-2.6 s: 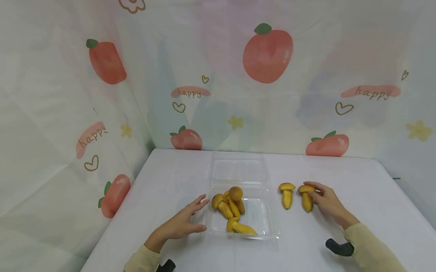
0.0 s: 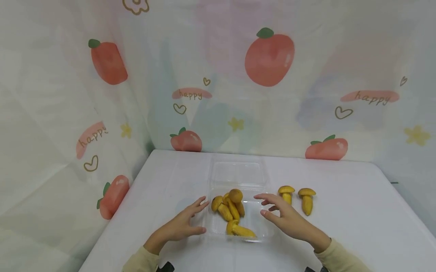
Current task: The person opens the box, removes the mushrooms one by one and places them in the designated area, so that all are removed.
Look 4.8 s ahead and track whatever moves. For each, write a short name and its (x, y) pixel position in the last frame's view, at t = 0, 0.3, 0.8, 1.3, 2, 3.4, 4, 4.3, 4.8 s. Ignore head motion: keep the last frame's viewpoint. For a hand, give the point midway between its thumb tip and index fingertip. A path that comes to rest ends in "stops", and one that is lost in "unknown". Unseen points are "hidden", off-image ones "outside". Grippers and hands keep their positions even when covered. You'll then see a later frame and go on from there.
yellow mushroom: (240, 230) (240, 230) (240, 230) (238, 230) (238, 230) (251, 205) (261, 197) (267, 195) (278, 190)
right hand: (264, 203) (253, 213) (246, 221) (246, 225) (244, 226) (258, 201) (267, 193) (271, 193) (285, 187)

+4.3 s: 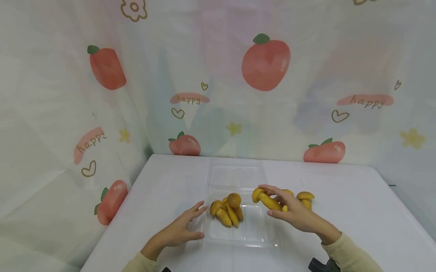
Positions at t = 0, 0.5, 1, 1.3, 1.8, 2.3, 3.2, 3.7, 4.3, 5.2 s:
yellow mushroom: (266, 199) (277, 194) (290, 194) (294, 195) (302, 195) (311, 197) (326, 196) (331, 198) (331, 199) (327, 206)
right hand: (269, 197) (283, 190) (294, 188) (297, 190) (306, 190) (314, 190) (330, 188) (335, 190) (336, 192) (334, 200)

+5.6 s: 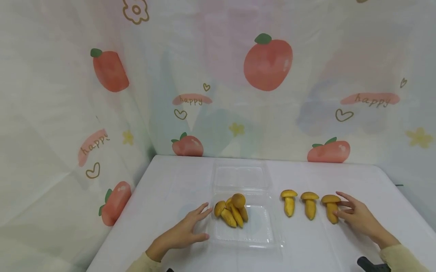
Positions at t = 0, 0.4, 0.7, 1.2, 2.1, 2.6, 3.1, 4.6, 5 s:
right hand: (341, 201) (346, 197) (344, 191) (326, 189) (300, 192) (288, 194) (272, 199) (245, 204) (244, 206)

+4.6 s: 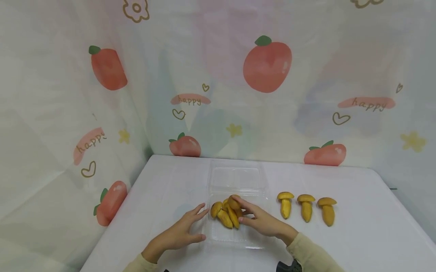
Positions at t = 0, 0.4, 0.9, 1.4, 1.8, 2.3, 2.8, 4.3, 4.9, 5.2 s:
yellow mushroom: (236, 206) (236, 208) (236, 211) (242, 206) (249, 206) (264, 204) (276, 201) (325, 198) (337, 199) (344, 200)
right hand: (243, 206) (241, 207) (241, 209) (246, 205) (254, 204) (268, 201) (280, 199) (327, 194) (339, 195) (345, 194)

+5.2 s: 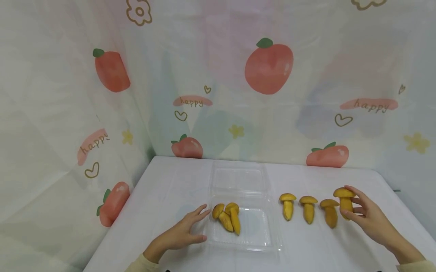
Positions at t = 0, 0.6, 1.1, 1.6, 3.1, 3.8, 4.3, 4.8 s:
yellow mushroom: (345, 202) (349, 203) (355, 205) (359, 210) (350, 215) stops
right hand: (347, 196) (352, 198) (358, 200) (363, 202) (356, 209) (367, 205) (360, 198) (335, 197)

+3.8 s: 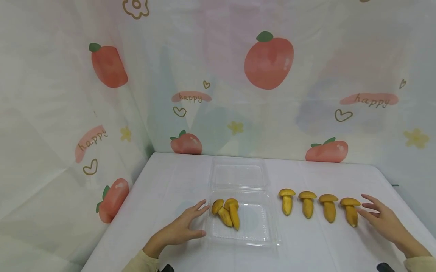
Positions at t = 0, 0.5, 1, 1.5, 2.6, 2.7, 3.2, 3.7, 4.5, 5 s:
yellow mushroom: (234, 212) (234, 212) (234, 212) (234, 212) (234, 212) (234, 212) (233, 212) (233, 212) (241, 206) (248, 204)
right hand: (365, 200) (359, 193) (334, 192) (307, 194) (249, 208) (246, 209) (240, 209) (239, 211) (248, 203) (252, 202)

